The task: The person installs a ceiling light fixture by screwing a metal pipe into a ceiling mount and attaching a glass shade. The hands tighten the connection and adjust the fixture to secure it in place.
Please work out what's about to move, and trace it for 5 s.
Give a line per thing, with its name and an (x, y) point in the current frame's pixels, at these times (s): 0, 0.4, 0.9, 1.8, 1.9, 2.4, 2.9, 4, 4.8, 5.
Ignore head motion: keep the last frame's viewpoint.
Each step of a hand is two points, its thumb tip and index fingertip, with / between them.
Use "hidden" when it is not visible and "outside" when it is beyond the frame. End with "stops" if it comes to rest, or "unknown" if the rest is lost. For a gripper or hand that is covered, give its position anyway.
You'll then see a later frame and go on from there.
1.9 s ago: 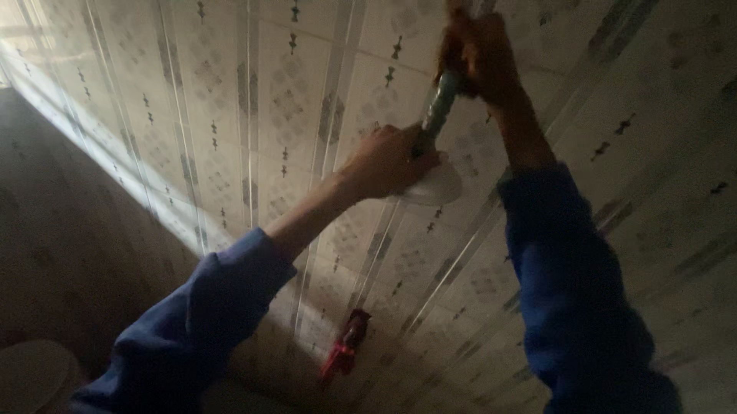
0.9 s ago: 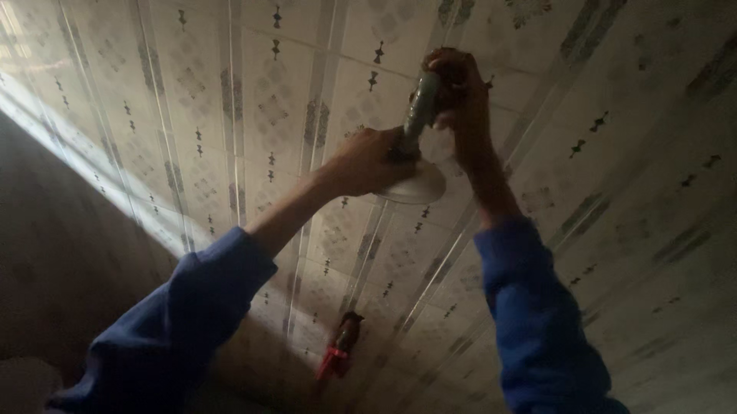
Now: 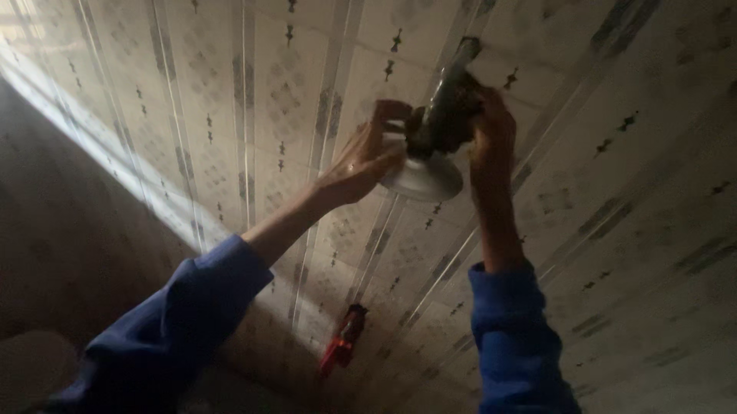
dark patterned scrubbing cloth: (449, 118) (417, 133) (405, 170) (479, 117) (458, 100) (447, 132) (451, 121) (465, 80) (464, 82) (457, 81)
left hand: (411, 154)/(408, 109) (396, 152)/(398, 97) (367, 127)/(402, 105) (407, 95)/(406, 61) (447, 77)/(434, 23) (476, 81)/(477, 37) (473, 79)/(467, 51) (474, 114)/(457, 17) (454, 109)/(443, 33) (445, 113)/(427, 40)
right hand: (467, 102)/(457, 89) (410, 136)/(408, 117) (396, 188)/(403, 171) (474, 98)/(509, 69) (473, 70)/(485, 44) (573, 26)/(577, 22) (543, 55)/(576, 19) (468, 34)/(470, 25) (454, 32)/(468, 20) (455, 38)/(469, 30)

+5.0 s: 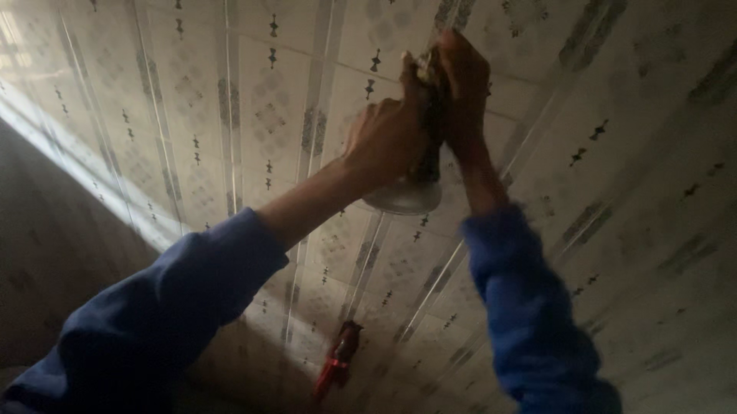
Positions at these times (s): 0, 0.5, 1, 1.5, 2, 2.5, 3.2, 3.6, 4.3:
dark patterned scrubbing cloth: (431, 98) (426, 78) (422, 82) (440, 74) (448, 83) (417, 99) (410, 81) (450, 98) hidden
left hand: (421, 128)/(400, 61) (420, 137)/(406, 120) (417, 144)/(409, 137) (420, 141)/(408, 146) (422, 140)/(408, 145) (423, 142)/(406, 152) (406, 163)/(400, 158) (406, 130)/(396, 102) (451, 109)/(431, 109)
right hand: (425, 58)/(438, 51) (408, 58)/(419, 23) (421, 45)/(405, 70) (453, 71)/(438, 54) (445, 90)/(456, 57) (437, 121)/(433, 103) (427, 56)/(419, 33) (473, 96)/(478, 69) (332, 212)/(337, 187)

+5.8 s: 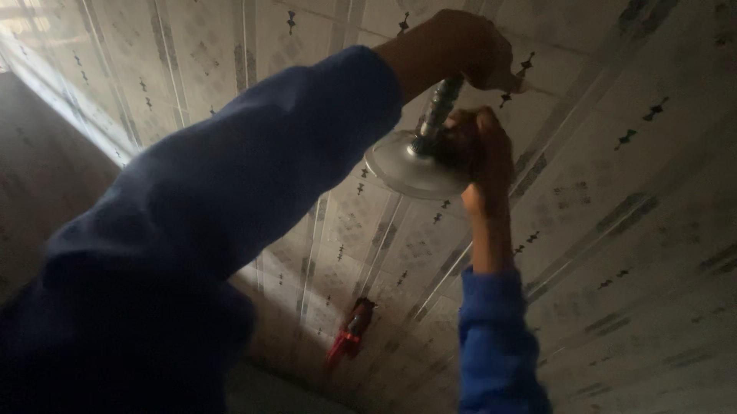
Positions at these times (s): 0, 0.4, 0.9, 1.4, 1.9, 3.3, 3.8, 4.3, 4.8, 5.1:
dark patterned scrubbing cloth: (456, 140) (460, 171) (527, 46) (492, 67) (475, 115) (460, 97) (453, 119) (454, 129) (453, 133) (440, 125)
left hand: (503, 80)/(487, 79) (504, 80)/(490, 76) (508, 60)/(498, 51) (519, 31)/(514, 12) (531, 33)/(531, 9) (503, 36)/outside (521, 60)/(514, 23) (545, 36)/outside (552, 48)/outside (550, 38)/outside
right hand: (485, 113)/(456, 121) (483, 160)/(466, 146) (516, 55)/(510, 42) (493, 52)/(502, 30) (516, 38)/(513, 19) (567, 19)/outside (494, 2)/outside (478, 4)/outside (473, 15)/outside (467, 24)/outside

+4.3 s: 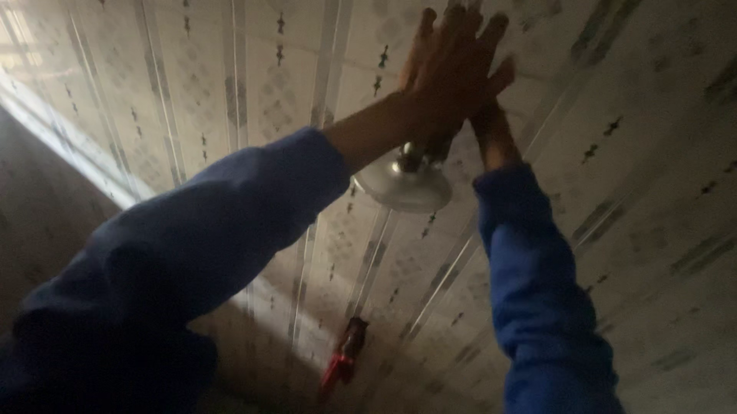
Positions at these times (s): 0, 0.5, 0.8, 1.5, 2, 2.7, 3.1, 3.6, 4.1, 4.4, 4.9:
dark patterned scrubbing cloth: (435, 147) (434, 151) (422, 144) (453, 115) (465, 90) (458, 101) (431, 143) (389, 152) (443, 195) (351, 187) (432, 211)
left hand: (509, 64)/(499, 18) (515, 75)/(502, 29) (512, 66)/(494, 27) (480, 68)/(463, 59) (465, 88)/(441, 75) (467, 94)/(450, 68) (466, 82)/(453, 76) (465, 64)/(452, 54) (453, 74)/(454, 42) (457, 82)/(458, 55) (458, 86)/(459, 42)
right hand: (450, 38)/(444, 18) (446, 47)/(443, 24) (442, 54)/(442, 30) (458, 100)/(470, 73) (463, 104)/(467, 78) (446, 119)/(454, 92) (443, 128)/(440, 116) (405, 132)/(412, 113) (444, 206)/(437, 178) (347, 211)/(352, 181) (436, 213)/(438, 195)

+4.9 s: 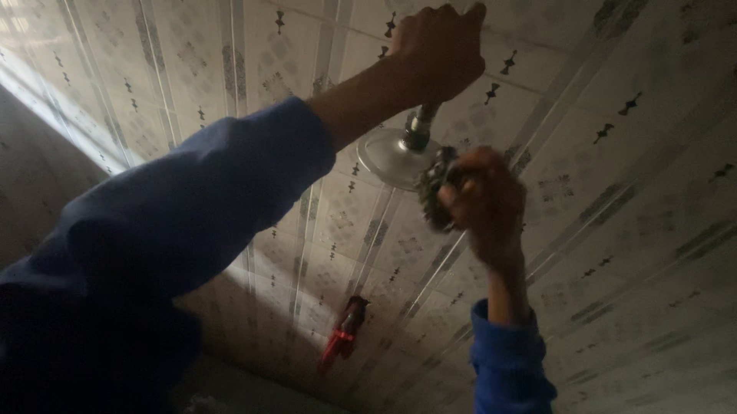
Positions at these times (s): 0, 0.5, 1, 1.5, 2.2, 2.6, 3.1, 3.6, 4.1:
dark patterned scrubbing cloth: (440, 190) (427, 129) (452, 152) (352, 166) (476, 182) (445, 135) (418, 201) (373, 151) (472, 223)
left hand: (471, 57)/(474, 7) (475, 54)/(475, 9) (473, 55)/(474, 22) (469, 55)/(472, 27) (475, 55)/(470, 36) (478, 56)/(471, 37) (474, 59)/(464, 47) (474, 57)/(464, 49) (476, 56)/(467, 43)
right hand: (445, 192)/(447, 173) (432, 78)/(420, 81) (472, 133)/(457, 124) (329, 200)/(355, 183) (480, 172)/(481, 161) (459, 134)/(447, 123) (453, 205)/(438, 178) (390, 168)/(385, 148) (506, 225)/(497, 204)

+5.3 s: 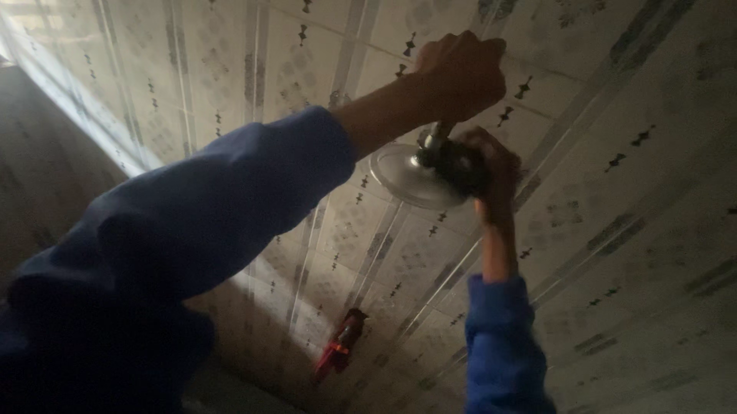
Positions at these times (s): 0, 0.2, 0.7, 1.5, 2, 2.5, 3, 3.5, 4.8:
dark patterned scrubbing cloth: (461, 167) (445, 178) (363, 163) (456, 135) (477, 137) (459, 78) (473, 60) hidden (499, 92)
left hand: (497, 76)/(490, 64) (529, 69)/(496, 62) (540, 71)/(488, 89) (527, 65)/(516, 33) (485, 70)/(526, 24) (483, 5)/outside (498, 8)/outside (557, 55)/(534, 38) (548, 26)/(524, 23)
right hand: (473, 149)/(462, 150) (443, 191)/(455, 192) (343, 172)/(363, 157) (465, 131)/(483, 120) (503, 106)/(499, 107) (446, 36)/(450, 44) (458, 34)/(452, 45) (481, 47)/(475, 29) (474, 91)/(490, 64)

